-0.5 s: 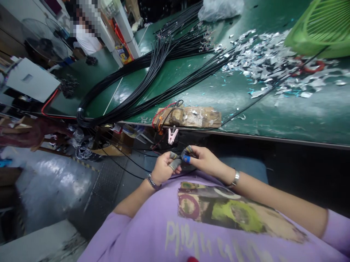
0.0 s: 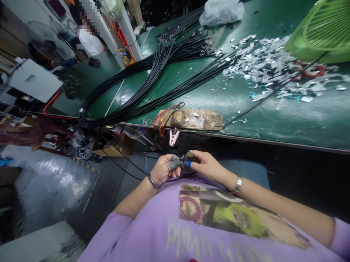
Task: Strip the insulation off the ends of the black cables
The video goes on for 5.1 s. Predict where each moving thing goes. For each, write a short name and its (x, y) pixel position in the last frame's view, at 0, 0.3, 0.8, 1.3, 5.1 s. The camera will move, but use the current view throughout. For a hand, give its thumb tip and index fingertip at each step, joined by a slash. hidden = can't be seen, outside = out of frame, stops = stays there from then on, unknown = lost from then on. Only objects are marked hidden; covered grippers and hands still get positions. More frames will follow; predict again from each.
black cable: (181, 159) (179, 157) (180, 158) (181, 158) (174, 149)
left hand: (181, 159)/(178, 165) (174, 160)/(175, 160) (173, 161)/(175, 160) (174, 160)/(176, 159) (179, 145)/(177, 149)

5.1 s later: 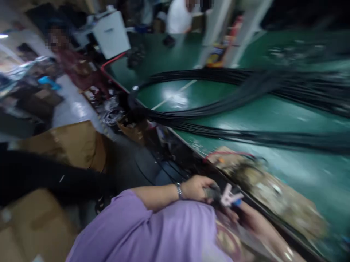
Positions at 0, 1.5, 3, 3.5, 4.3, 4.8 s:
black cable: (215, 194) (233, 203) (239, 214) (237, 214) (233, 199) (231, 199)
small black snips: hidden (263, 216) (274, 223) (266, 219) hidden hidden
left hand: (227, 197)/(217, 196) (236, 204)/(218, 202) (240, 219)/(223, 213) (232, 215)/(223, 214) (229, 200)/(217, 205) (228, 200)/(216, 203)

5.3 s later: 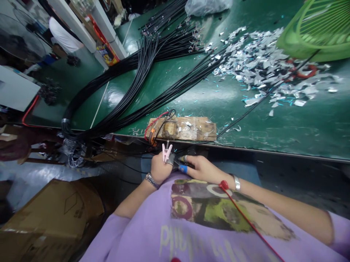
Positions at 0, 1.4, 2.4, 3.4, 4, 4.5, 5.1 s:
black cable: (176, 157) (179, 157) (181, 159) (181, 160) (179, 163) (179, 167) (176, 158)
small black snips: hidden (201, 167) (194, 153) (192, 153) hidden hidden (191, 153)
left hand: (172, 156)/(172, 160) (176, 159)/(178, 162) (178, 162)/(180, 163) (178, 162)/(178, 158) (180, 166)/(179, 168) (179, 168)/(176, 171) (176, 157)/(172, 165)
right hand: (180, 164)/(186, 169) (182, 152)/(188, 159) (181, 156)/(181, 153) (184, 157)/(187, 162) (181, 157)/(180, 159) (180, 167)/(183, 167) (182, 155)/(184, 157)

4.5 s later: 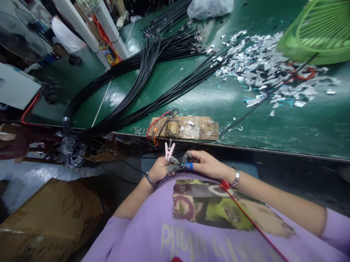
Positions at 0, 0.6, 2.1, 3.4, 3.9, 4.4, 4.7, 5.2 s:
black cable: (181, 165) (178, 157) (183, 158) (184, 162) (184, 159) (184, 162) stops
small black snips: hidden (193, 152) (187, 157) (200, 154) (201, 152) (200, 152) (199, 150) (196, 151)
left hand: (182, 167)/(177, 170) (178, 156)/(173, 164) (183, 161)/(180, 163) (187, 164)/(177, 171) (191, 161)/(180, 167) (188, 165)/(182, 168) (184, 167)/(182, 168) (181, 166)/(181, 168)
right hand: (183, 165)/(186, 166) (184, 154)/(185, 156) (189, 159)/(188, 159) (188, 158)/(190, 160) (188, 157)/(191, 160) (186, 158)/(191, 158) (186, 156)/(190, 158) (185, 155)/(193, 160)

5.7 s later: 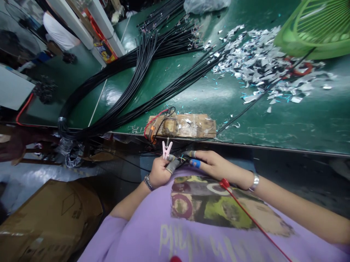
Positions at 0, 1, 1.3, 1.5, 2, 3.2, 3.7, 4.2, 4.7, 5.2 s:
small black snips: (189, 158) (192, 149) (193, 152) hidden hidden (197, 157) (188, 150) (188, 151) (194, 157) (189, 150)
right hand: (189, 162)/(185, 164) (185, 156)/(188, 159) (181, 156)/(184, 157) (187, 159)/(187, 160) (185, 162)/(189, 162) (187, 148)/(195, 154) (179, 158)/(187, 163) (177, 155)/(188, 161) (183, 151)/(190, 158) (179, 154)/(184, 158)

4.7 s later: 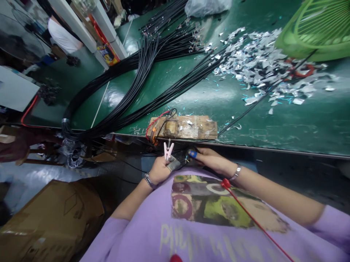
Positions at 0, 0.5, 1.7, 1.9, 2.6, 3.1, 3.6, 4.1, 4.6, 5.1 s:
small black snips: (196, 158) (191, 151) (191, 152) (191, 152) (193, 152) (192, 153) stops
left hand: (181, 163)/(176, 167) (185, 164)/(178, 170) (174, 166)/(174, 168) stops
right hand: (185, 151)/(192, 159) (181, 155)/(185, 159) (182, 158)/(183, 163) (182, 159)/(183, 165) (180, 161)/(184, 159) (180, 161)/(184, 163) (178, 160)/(185, 162) (179, 160)/(185, 162) (180, 163)/(184, 161) (179, 163)/(185, 161)

